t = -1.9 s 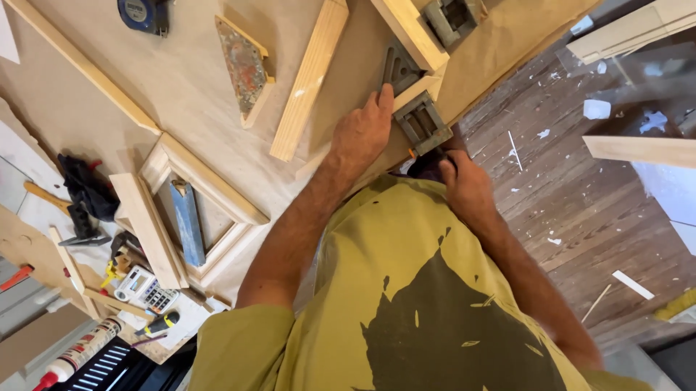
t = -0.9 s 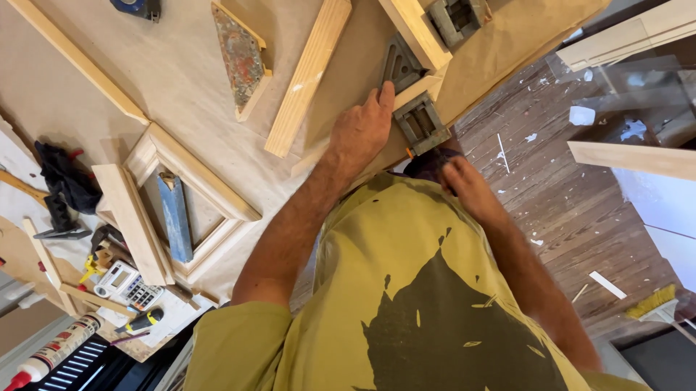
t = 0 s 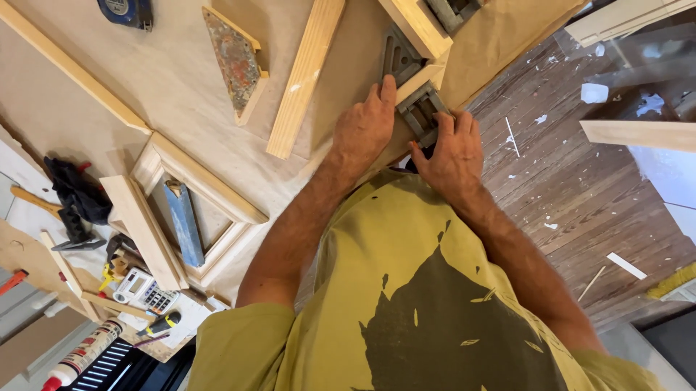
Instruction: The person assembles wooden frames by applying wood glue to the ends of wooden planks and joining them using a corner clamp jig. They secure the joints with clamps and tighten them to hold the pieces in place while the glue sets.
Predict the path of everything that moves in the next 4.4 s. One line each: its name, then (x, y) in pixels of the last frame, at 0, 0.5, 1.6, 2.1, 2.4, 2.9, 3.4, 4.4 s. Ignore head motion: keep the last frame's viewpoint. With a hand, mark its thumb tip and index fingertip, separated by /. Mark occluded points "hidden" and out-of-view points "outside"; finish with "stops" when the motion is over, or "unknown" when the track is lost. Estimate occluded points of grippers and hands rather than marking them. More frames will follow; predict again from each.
gray metal corner clamp: (411, 67) (404, 59) (415, 67) (419, 58) (434, 104) (400, 56) (434, 27) (431, 36)
short mitered wooden plank: (401, 92) hidden (379, 106) stops
long mitered wooden plank: (411, 20) (411, 20) (429, 30) outside outside outside outside (392, 8)
left hand: (383, 105)/(387, 76) (401, 93)/(421, 80) (389, 16)/outside (408, 15)/(404, 16) (454, 4)/outside outside outside (419, 3)/(400, 11)
right hand: (411, 145)/(438, 113) (414, 143)/(443, 112) (458, 138)/(480, 106) (527, 34)/(540, 2) outside outside outside outside

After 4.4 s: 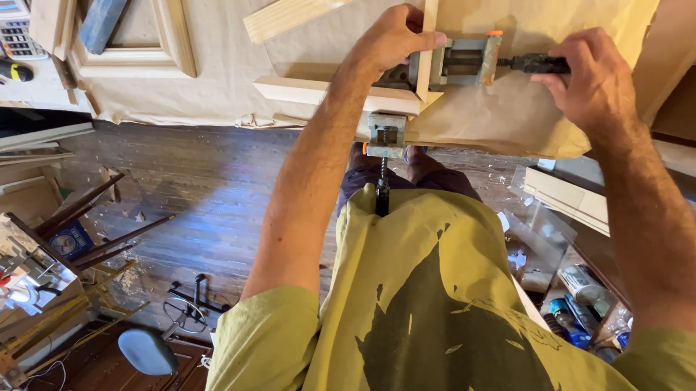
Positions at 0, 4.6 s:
gray metal corner clamp: (435, 72) (409, 79)
long mitered wooden plank: (430, 20) (431, 47)
left hand: (444, 36)/(431, 28) (450, 22)/outside
right hand: (532, 74)/(564, 49) (528, 49)/(553, 64)

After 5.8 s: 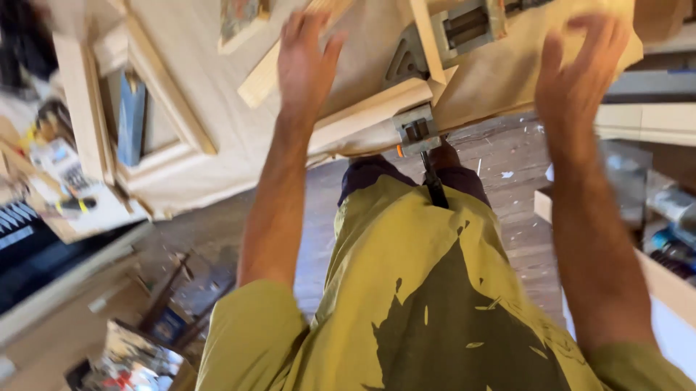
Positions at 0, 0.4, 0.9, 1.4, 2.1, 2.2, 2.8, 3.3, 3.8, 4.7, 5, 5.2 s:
short mitered wooden plank: (361, 115) (361, 115) (361, 115) (365, 114) (363, 113) (362, 112) (358, 115) (375, 105) (376, 111) (393, 101) (403, 102) (405, 95)
wooden plank with white mark: (272, 67) (298, 23) (332, 95) (434, 187) (428, 129) (434, 127) (427, 107) (429, 96) (428, 99) (432, 97) (438, 98) (438, 96)
left hand: (347, 38)/(330, 8) (332, 76)/(311, 43) (318, 134)/(309, 97) (342, 136)/(342, 98) (335, 126)/(348, 106) (336, 128)/(348, 106) (327, 126)/(346, 105) (376, 136)/(380, 97) (368, 130)/(381, 94) (390, 93)/(390, 78) stops
right hand: (548, 38)/(566, 33) (465, 149)/(473, 148) (366, 166)/(378, 144) (434, 185)/(441, 159) (455, 118)/(458, 109) (465, 116)/(465, 108) (451, 91)/(458, 82) (457, 123)/(463, 120) (428, 189)/(456, 179) (433, 189)/(445, 181) (452, 180)/(430, 189) (434, 182)/(437, 180)

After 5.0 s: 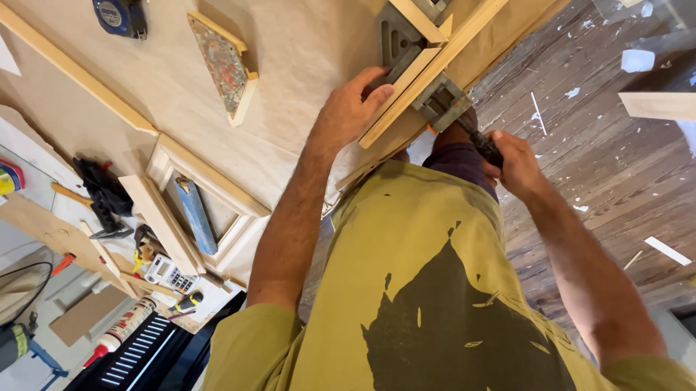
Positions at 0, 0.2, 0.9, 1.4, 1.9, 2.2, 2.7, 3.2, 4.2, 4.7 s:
short mitered wooden plank: (398, 87) (395, 79) (411, 72) (418, 96) (418, 96) (418, 96) (418, 96) (415, 102) (395, 100) (383, 81)
wooden plank with white mark: (439, 63) (438, 60) (444, 59) (447, 53) (445, 56) (448, 49) (452, 50) (439, 65) (434, 73) (451, 58)
left hand: (391, 87)/(386, 72) (388, 84)/(385, 70) (405, 82)/(396, 57) (466, 101)/(478, 95) (428, 84)/(410, 45) (454, 105)/(473, 88) (456, 97)/(463, 98) (415, 86)/(395, 57) (410, 93)/(393, 70) (408, 91)/(393, 73)
right hand: (500, 134)/(480, 155) (480, 147)/(484, 142) (471, 149)/(485, 144) (470, 147)/(485, 141) (475, 154)/(484, 142) (471, 150)/(485, 142) (471, 148)/(487, 143) (467, 161)/(483, 144) (476, 150)/(482, 141) (484, 141)/(471, 153)

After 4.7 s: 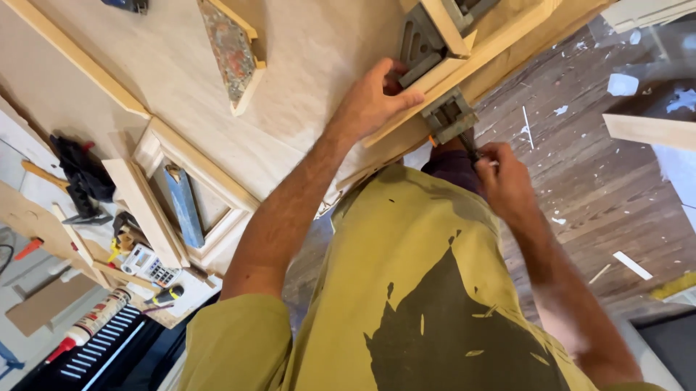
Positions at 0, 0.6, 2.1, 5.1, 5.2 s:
gray metal corner clamp: (426, 50) (427, 57) (430, 58) (440, 33) (436, 39)
short mitered wooden plank: (418, 87) (415, 75) (419, 78) (399, 103) (399, 103)
long mitered wooden plank: (439, 17) (439, 17) (439, 17) outside outside
wooden plank with white mark: (468, 67) (469, 65) (471, 65) (480, 47) (480, 47)
left hand: (423, 96)/(407, 77) (425, 96)/(405, 71) (425, 98)/(406, 74) (444, 47)/outside (440, 31)/outside
right hand: (489, 152)/(474, 163) (490, 142)/(466, 162) (448, 158)/(464, 159) outside outside

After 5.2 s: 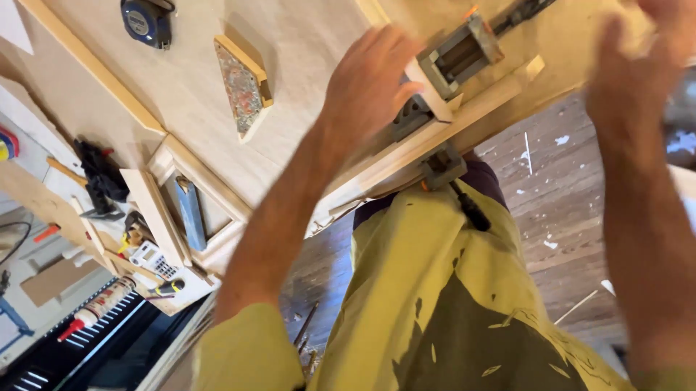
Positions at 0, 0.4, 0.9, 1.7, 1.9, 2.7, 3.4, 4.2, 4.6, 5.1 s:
short mitered wooden plank: (381, 161) (379, 159) (387, 155) (395, 151) (398, 152) (398, 152) (400, 153) (389, 155) (362, 168) (361, 176)
long mitered wooden plank: (376, 15) (391, 41) (391, 41) (391, 41) (391, 41) (391, 41) (391, 41) (391, 41) (391, 41) hidden
left hand: (421, 107)/(424, 64) (373, 170)/(375, 154) (376, 168)/(376, 153) (383, 162)/(390, 143) (384, 161)/(391, 142) (385, 160)/(390, 144) (387, 163)/(391, 147) (377, 160)/(382, 142) (346, 175)/(339, 150) (288, 225)/(274, 214)
right hand: (579, 23)/outside (466, 194)/(446, 206) (446, 202)/(457, 210) (448, 204)/(463, 204) (450, 204)/(467, 201) (446, 139)/(509, 75) (443, 117)/(515, 85) (490, 147)/(486, 158) (456, 196)/(441, 209) (383, 178)/(402, 205)

